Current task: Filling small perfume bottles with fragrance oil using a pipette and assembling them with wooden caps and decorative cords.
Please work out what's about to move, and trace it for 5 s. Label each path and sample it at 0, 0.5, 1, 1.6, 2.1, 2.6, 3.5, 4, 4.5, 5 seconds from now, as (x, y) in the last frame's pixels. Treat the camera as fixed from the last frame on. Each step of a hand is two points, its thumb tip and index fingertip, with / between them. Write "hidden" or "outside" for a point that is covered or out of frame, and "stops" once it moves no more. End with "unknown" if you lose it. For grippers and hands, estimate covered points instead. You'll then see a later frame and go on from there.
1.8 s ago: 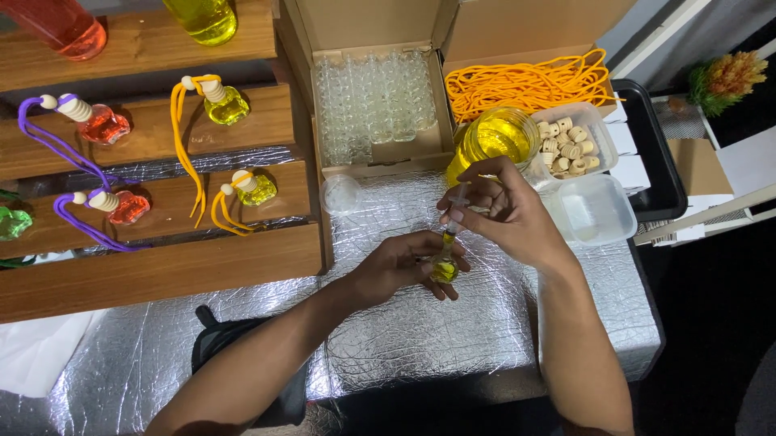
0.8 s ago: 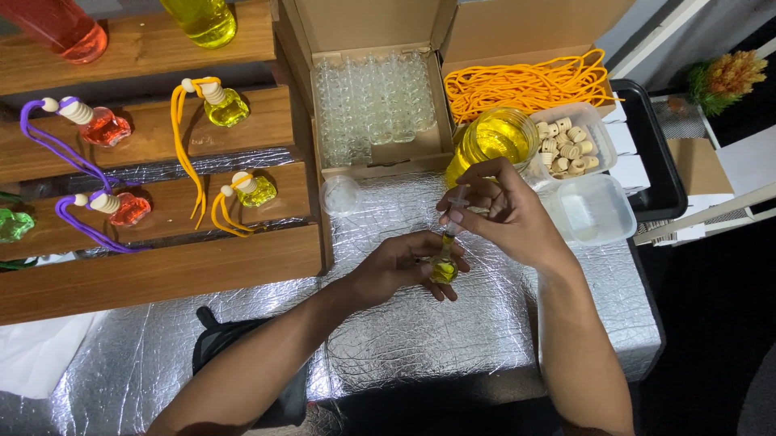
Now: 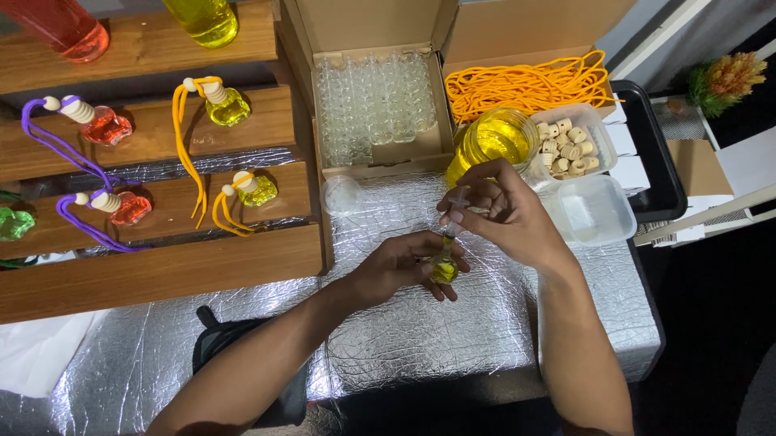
right hand: (456, 216)/(462, 179) (456, 216)/(461, 179) (456, 216)/(461, 181) (456, 216)/(462, 184) (458, 217)/(463, 186) (457, 218)/(460, 189) (457, 217)/(461, 189) (456, 218)/(463, 188) (457, 220)/(465, 191) (461, 224)/(469, 199)

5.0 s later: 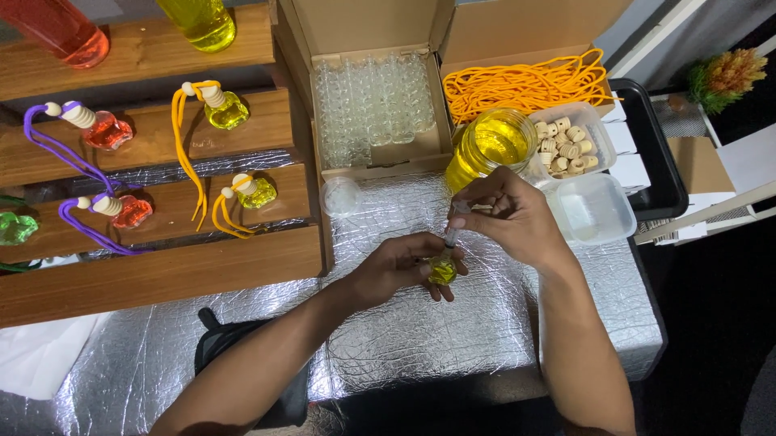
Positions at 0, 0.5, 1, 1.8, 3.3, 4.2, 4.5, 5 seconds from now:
small glass perfume bottle: (443, 270) (440, 265) (437, 256) (431, 254) stops
clear plastic syringe: (455, 224) (453, 221) (515, 176) (520, 162) (532, 155) stops
left hand: (434, 269)/(457, 255) (431, 267)/(452, 252) (429, 255)/(452, 240) (423, 254)/(445, 240) (419, 252)/(441, 238) stops
right hand: (460, 224)/(468, 199) (453, 216)/(464, 186) (517, 171)/(539, 148) (548, 178)/(547, 171) (546, 156)/(545, 161) (549, 158)/(545, 149) (545, 163)/(538, 147) (548, 156)/(544, 147)

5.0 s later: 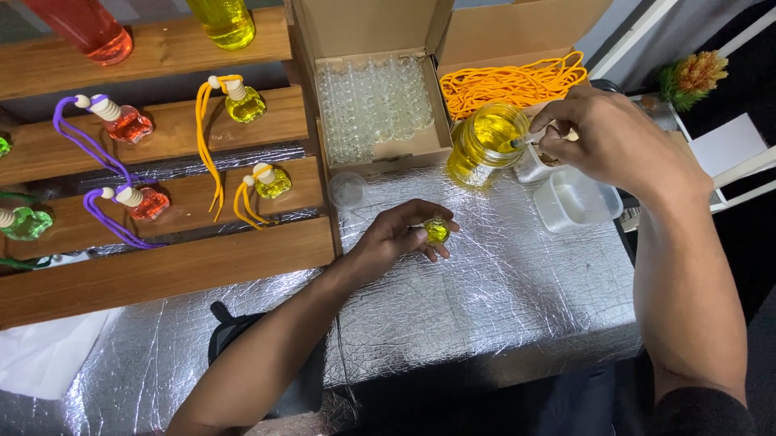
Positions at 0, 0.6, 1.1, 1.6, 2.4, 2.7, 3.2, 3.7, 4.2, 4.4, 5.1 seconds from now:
small glass perfume bottle: (436, 230) (436, 229) (435, 229) (435, 230) (434, 229) (435, 229) (434, 229) (435, 229) (436, 228) (435, 229) (446, 243)
clear plastic syringe: (531, 138) (531, 137) (532, 137) (533, 136) (535, 135) (534, 135) (545, 125) (544, 131) (539, 118) (523, 137) (472, 183)
left hand: (428, 232)/(448, 217) (428, 231)/(448, 216) (427, 231)/(447, 217) (427, 231)/(445, 217) (426, 231)/(446, 216) (426, 231)/(445, 217) (426, 233)/(446, 216) (427, 231)/(446, 217) (428, 230)/(446, 215) (428, 228)/(446, 215) (439, 242)/(460, 227)
right hand: (543, 140)/(538, 133) (542, 142)/(535, 130) (544, 142)/(540, 132) (543, 141)/(536, 130) (544, 143)/(538, 130) (547, 140)/(540, 127) (578, 126)/(577, 130) (571, 131)/(556, 123) (581, 101)/(571, 86) (551, 110)/(565, 89) (486, 148)/(490, 137)

